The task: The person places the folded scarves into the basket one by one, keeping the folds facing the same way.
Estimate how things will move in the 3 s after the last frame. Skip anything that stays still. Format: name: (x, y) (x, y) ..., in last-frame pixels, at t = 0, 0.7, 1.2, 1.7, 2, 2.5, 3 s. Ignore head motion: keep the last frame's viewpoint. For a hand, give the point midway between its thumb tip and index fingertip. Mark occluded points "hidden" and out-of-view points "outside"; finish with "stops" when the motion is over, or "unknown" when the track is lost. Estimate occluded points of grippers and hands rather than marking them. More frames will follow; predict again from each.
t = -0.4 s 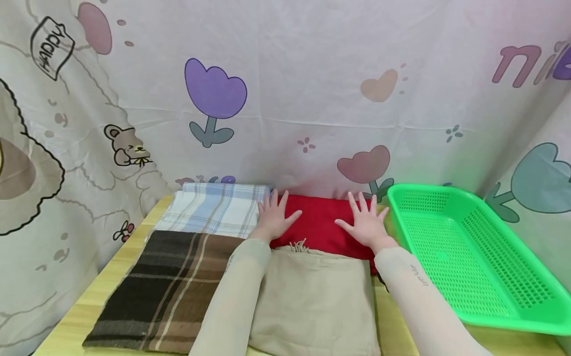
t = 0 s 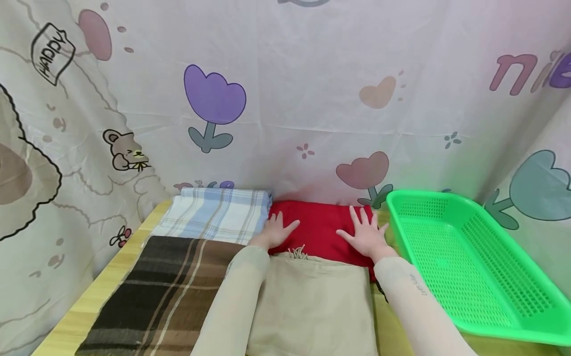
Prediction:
left hand: (284, 219) (276, 230) (280, 237) (283, 230) (280, 227) (278, 216) (276, 204)
right hand: (341, 221) (356, 241) (360, 240) unknown

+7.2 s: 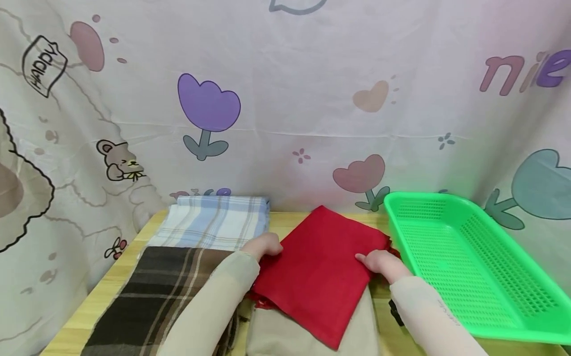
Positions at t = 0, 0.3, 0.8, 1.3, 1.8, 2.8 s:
left hand: (271, 250) (279, 250) (281, 261) (289, 247) (292, 243) (291, 221)
right hand: (361, 263) (351, 249) unknown

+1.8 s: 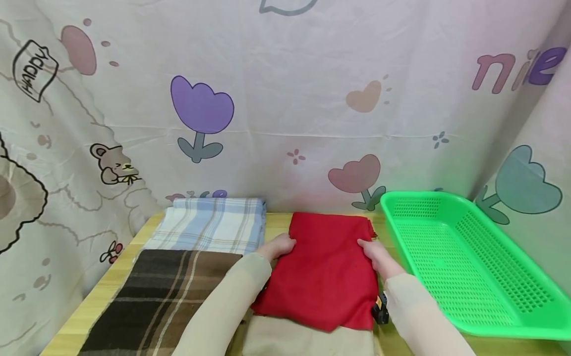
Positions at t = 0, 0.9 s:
left hand: (289, 244) (288, 221)
right hand: (359, 245) (355, 221)

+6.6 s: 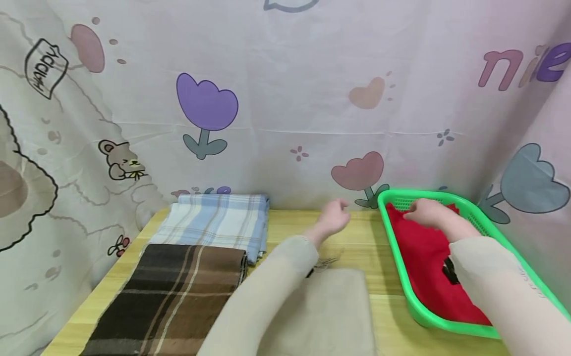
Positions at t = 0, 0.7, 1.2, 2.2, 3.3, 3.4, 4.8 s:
beige fringed scarf: (321, 314) (321, 314) (310, 312) (310, 306) (318, 285) (318, 285) (317, 274)
left hand: (344, 210) (281, 256) (277, 273) (295, 258) (272, 257) (272, 259) (284, 245)
right hand: (407, 218) (342, 240) (334, 277) (325, 278) (342, 255) (341, 254) (337, 248)

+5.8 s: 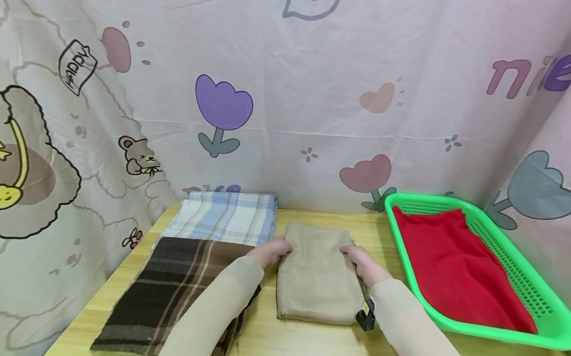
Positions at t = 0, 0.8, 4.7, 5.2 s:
beige fringed scarf: (318, 273) (319, 263) hidden (445, 250)

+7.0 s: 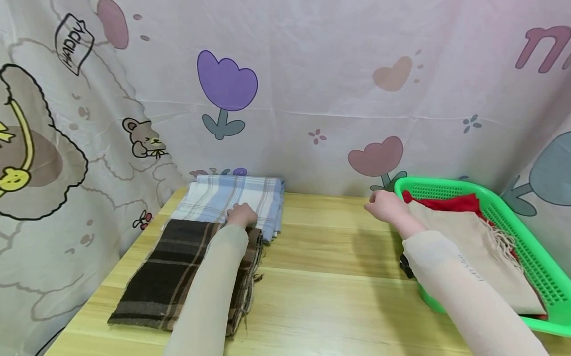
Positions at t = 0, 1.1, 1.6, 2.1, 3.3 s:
blue and white plaid scarf: (232, 200) (271, 207) (288, 213) (292, 214) (313, 218)
brown plaid scarf: (187, 272) (215, 282) (230, 285) (242, 289) (242, 289)
left hand: (244, 211) (285, 223) (288, 211) (247, 206) (275, 203)
right hand: (368, 207) (350, 219) (355, 221) (344, 222) (346, 220)

